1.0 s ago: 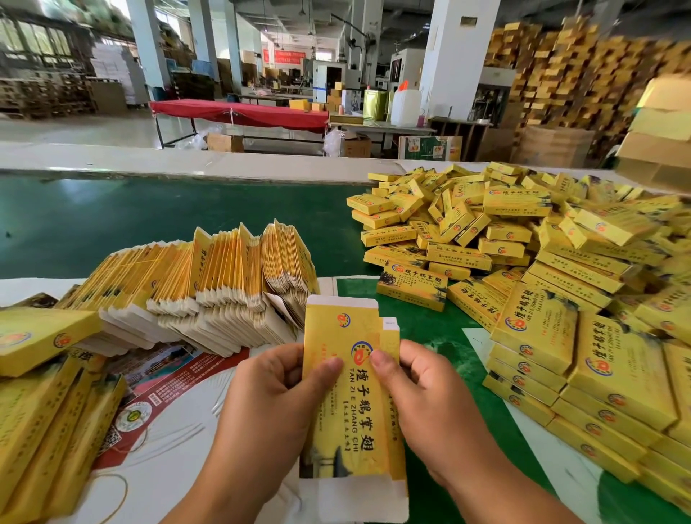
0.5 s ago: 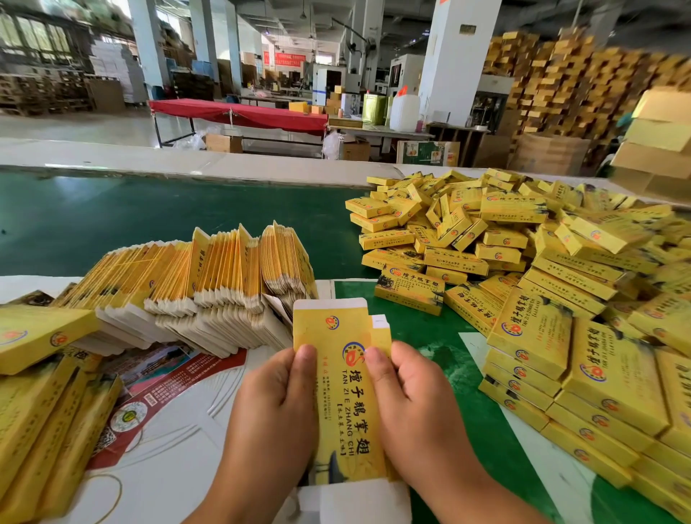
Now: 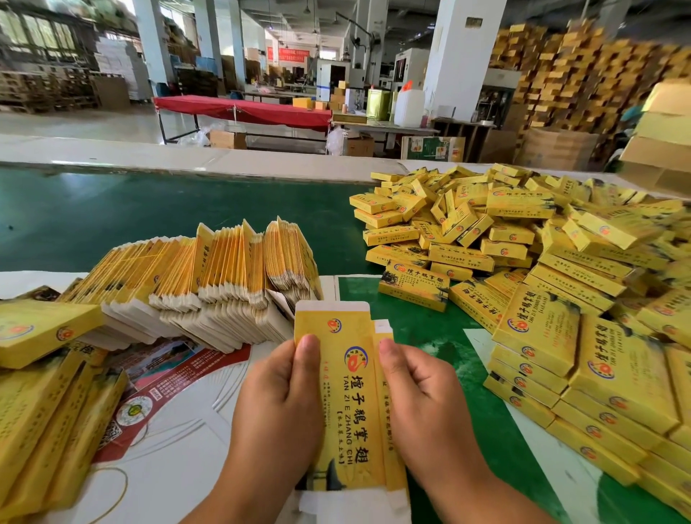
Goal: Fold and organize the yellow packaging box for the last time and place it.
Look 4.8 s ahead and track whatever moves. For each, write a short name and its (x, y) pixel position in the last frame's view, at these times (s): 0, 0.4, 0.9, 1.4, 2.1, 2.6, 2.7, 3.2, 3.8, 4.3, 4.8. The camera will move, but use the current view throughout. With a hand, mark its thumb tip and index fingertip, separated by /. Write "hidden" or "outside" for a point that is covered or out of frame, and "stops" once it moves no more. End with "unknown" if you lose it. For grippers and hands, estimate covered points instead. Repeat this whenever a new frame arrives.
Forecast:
yellow packaging box: (351, 411) (364, 404) (330, 420) (327, 432) (366, 424) (376, 451) (372, 446) (356, 435) (350, 440) (343, 445) (346, 380)
left hand: (310, 335)/(345, 347) (358, 358)/(356, 345) (336, 407)/(379, 380) (324, 414)/(381, 385) (360, 379)/(344, 327) (366, 381)/(356, 390) (364, 375)/(352, 382) (353, 368)/(336, 339) (339, 353)/(342, 368) (345, 365)/(339, 347) (391, 418)/(345, 347)
right hand: (383, 340)/(355, 370) (392, 338)/(358, 355) (381, 354)/(377, 327) (367, 375)/(364, 386) (394, 337)/(398, 380) (380, 346)/(400, 392) (381, 354)/(393, 388) (365, 370)/(353, 340) (370, 359)/(348, 348) (364, 366)/(350, 360) (368, 348)/(365, 353)

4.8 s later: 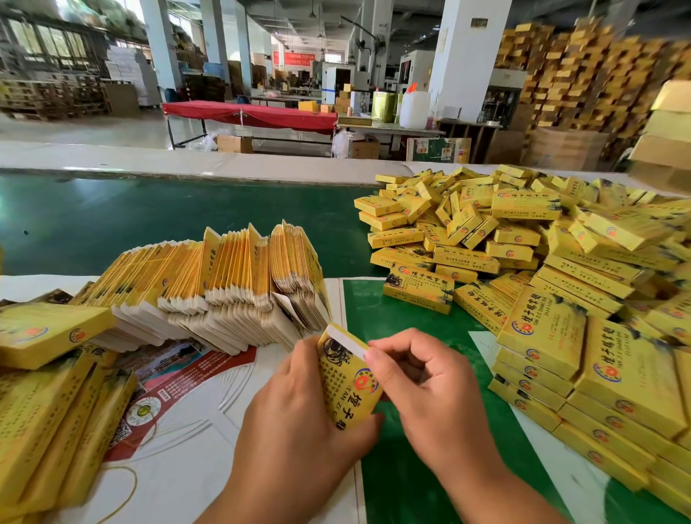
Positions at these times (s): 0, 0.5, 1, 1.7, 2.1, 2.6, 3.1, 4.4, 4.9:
left hand: (393, 422)/(347, 351) (386, 427)/(348, 339) (384, 411)/(328, 316) (357, 387)/(350, 349) (352, 382)/(320, 314) (339, 372)/(326, 330) (341, 362)/(334, 362) (338, 358)/(333, 338) (383, 420)/(346, 325)
right hand: (371, 352)/(367, 357) (383, 345)/(374, 344) (368, 359)/(360, 332) (386, 360)/(373, 378) (375, 369)/(394, 327) (376, 364)/(390, 333) (378, 356)/(383, 363) (373, 355)/(375, 353) (372, 343)/(373, 358)

